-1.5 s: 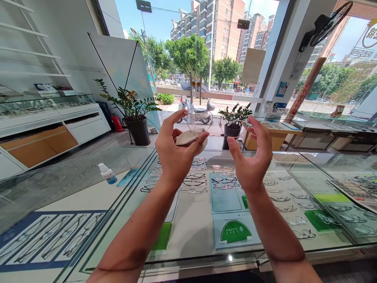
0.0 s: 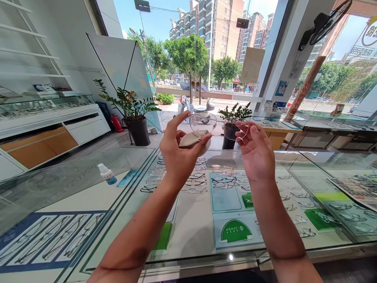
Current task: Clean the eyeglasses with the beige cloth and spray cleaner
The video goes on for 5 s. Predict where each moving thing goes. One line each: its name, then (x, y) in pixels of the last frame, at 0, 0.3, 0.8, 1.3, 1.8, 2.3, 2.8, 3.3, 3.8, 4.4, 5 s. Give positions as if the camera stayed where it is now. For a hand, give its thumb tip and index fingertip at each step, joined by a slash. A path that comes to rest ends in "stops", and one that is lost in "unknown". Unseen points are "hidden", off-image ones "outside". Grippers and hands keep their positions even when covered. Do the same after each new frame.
thin pale metal eyeglasses: (218, 126) (217, 128) (217, 130) (227, 136) (235, 135) (223, 189) (224, 189) (221, 186) (222, 189) stops
rose-gold eyeglasses with dark tips: (224, 180) (224, 180) (224, 180) (224, 180) (224, 180) (224, 180) (224, 180) (224, 180) (224, 180) (222, 179) (215, 146)
beige cleaning cloth: (192, 140) (197, 143) (199, 148) (207, 159) (202, 165) (171, 173) (169, 176) (169, 177) (169, 178) (168, 177) (174, 161)
left hand: (211, 135)/(190, 114) (213, 137)/(189, 116) (212, 139)/(185, 122) (210, 132)/(212, 139) (218, 143)/(214, 142) (197, 152)/(188, 149) (198, 151)/(188, 151) (200, 152)/(189, 152) (201, 153)/(191, 153) (203, 153)/(192, 153) (196, 138)/(190, 143)
right hand: (251, 128)/(241, 122) (251, 129)/(242, 123) (254, 133)/(243, 123) (225, 144)/(223, 141) (236, 138)/(235, 139) (231, 192)/(231, 196) (231, 193)/(231, 195) (227, 187)/(228, 189) (227, 190)/(230, 191) (227, 179)/(226, 182) (220, 146)/(213, 146)

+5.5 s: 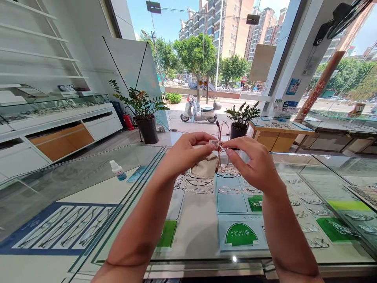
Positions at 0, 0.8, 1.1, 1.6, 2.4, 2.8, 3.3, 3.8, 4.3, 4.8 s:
rose-gold eyeglasses with dark tips: (220, 147) (225, 147) (227, 149) (232, 147) (249, 141) (252, 143) (260, 141) (249, 143) (219, 146) (214, 147)
beige cleaning cloth: (204, 167) (203, 155) (194, 144) (197, 180) (201, 231) (189, 227) stops
small spray bottle: (118, 171) (118, 171) (118, 171) (118, 171) (118, 171) (118, 171) (120, 172) (197, 136) (189, 143) (193, 143)
left hand: (220, 146)/(217, 145) (215, 138)/(216, 138) (202, 130)/(206, 125) (225, 153)/(229, 151) (206, 219)/(216, 208) (151, 169)/(137, 159) (133, 172)/(124, 169) (185, 117)/(198, 145) (173, 120)/(193, 154) (205, 133)/(197, 151)
right hand: (228, 151)/(220, 150) (230, 145)/(231, 147) (231, 148)/(232, 151) (242, 139)/(240, 142) (260, 129)/(256, 130) (265, 128)/(262, 132) (275, 128)/(272, 134) (255, 132)/(256, 136) (218, 145)/(221, 150) (213, 147)/(216, 152)

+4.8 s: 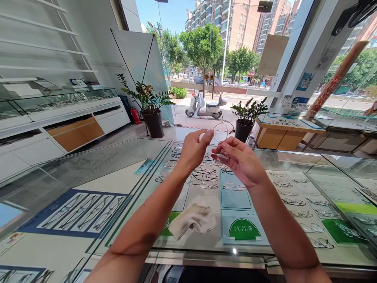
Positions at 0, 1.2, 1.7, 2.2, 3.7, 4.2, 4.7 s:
rose-gold eyeglasses with dark tips: (221, 143) (233, 141) (238, 140) (240, 141) (258, 143) (252, 135) (253, 136)
beige cleaning cloth: (193, 219) (193, 219) (193, 219) (193, 219) (233, 170) (229, 158) (228, 149)
small spray bottle: (203, 138) (196, 135) (132, 152) (122, 161) stops
left hand: (214, 129)/(205, 147) (209, 133)/(195, 144) (143, 153)/(137, 154) (128, 157)/(105, 166) (242, 146)/(234, 150) (231, 161)/(227, 162) (224, 136)/(217, 142)
right hand: (222, 143)/(224, 148) (235, 134)/(237, 137) (242, 133)/(244, 137) (244, 132)/(247, 137) (264, 133)/(263, 136) (257, 131)/(258, 134) (257, 126)/(255, 131)

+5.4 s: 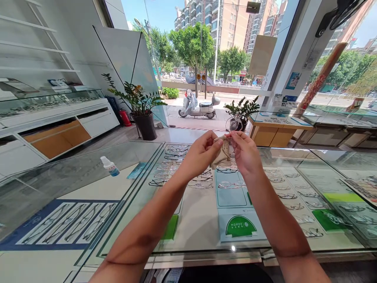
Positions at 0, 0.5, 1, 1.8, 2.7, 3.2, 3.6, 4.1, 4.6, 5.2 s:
rose-gold eyeglasses with dark tips: (230, 138) (230, 134) (231, 133) (232, 132) (228, 132) (227, 131) (221, 126) (222, 131) (227, 132) hidden
beige cleaning cloth: (221, 153) (223, 151) (226, 149) (226, 156) (225, 154) (227, 150) (219, 147) (220, 154) (229, 154) (233, 157)
left hand: (227, 140)/(216, 147) (231, 144)/(218, 143) (233, 144)/(225, 139) (234, 143)/(226, 147) (230, 146)/(229, 143) (236, 148)/(232, 142) (225, 138)/(221, 137) (224, 134)/(221, 149) (236, 147)/(233, 140) (239, 153)/(238, 148)
right hand: (231, 132)/(232, 134) (230, 133)/(230, 136) (232, 132)/(232, 136) (234, 132)/(233, 135) (231, 133)/(230, 135) (232, 132)/(229, 135) (226, 139)/(219, 128) (228, 137)/(221, 137) (231, 134)/(229, 137) unknown

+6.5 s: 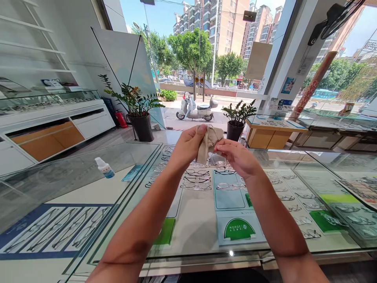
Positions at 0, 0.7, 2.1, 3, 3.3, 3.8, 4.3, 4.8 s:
rose-gold eyeglasses with dark tips: (214, 145) (215, 146) (221, 137) (235, 137) (235, 135) (235, 132) (230, 133) (230, 133)
beige cleaning cloth: (208, 143) (210, 147) (216, 159) (216, 150) (225, 151) (223, 154) stops
left hand: (210, 124)/(211, 138) (213, 129)/(214, 141) (218, 140)/(217, 146) (216, 134)/(206, 137) (227, 141)/(215, 143) (229, 141)/(220, 137) (234, 151)/(233, 146) (227, 136)/(231, 144)
right hand: (216, 146)/(216, 148) (219, 146)/(218, 147) (227, 138)/(225, 140) (237, 129)/(236, 131) (234, 129)/(234, 130) (230, 131)/(230, 133) stops

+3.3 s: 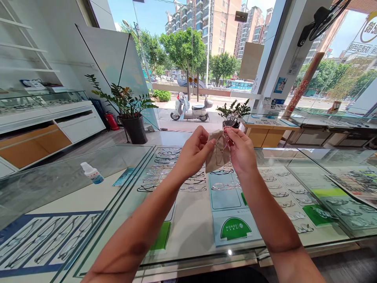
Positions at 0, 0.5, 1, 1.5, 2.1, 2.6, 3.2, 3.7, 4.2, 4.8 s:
rose-gold eyeglasses with dark tips: (227, 135) (227, 132) (222, 134) (221, 133) (221, 133) (220, 134) (212, 135) (210, 146) stops
beige cleaning cloth: (217, 152) (215, 155) (216, 157) (218, 155) (217, 156) (216, 157) (203, 147) (203, 148) (201, 155) (203, 156)
left hand: (219, 141)/(207, 144) (221, 142)/(212, 137) (225, 151)/(226, 146) (218, 137)/(223, 144) (228, 150)/(226, 147) (221, 139)/(221, 148) (200, 124)/(207, 135) (205, 131)/(210, 136) (210, 133)/(206, 141) (214, 141)/(211, 139)
right hand: (226, 130)/(226, 130) (221, 131)/(222, 134) (222, 132)/(221, 134) (222, 133)/(220, 136) (224, 132)/(222, 136) (222, 133)/(221, 137) (217, 137)/(217, 142) (213, 143)/(213, 146) (208, 150)/(206, 150) (210, 148)/(210, 149)

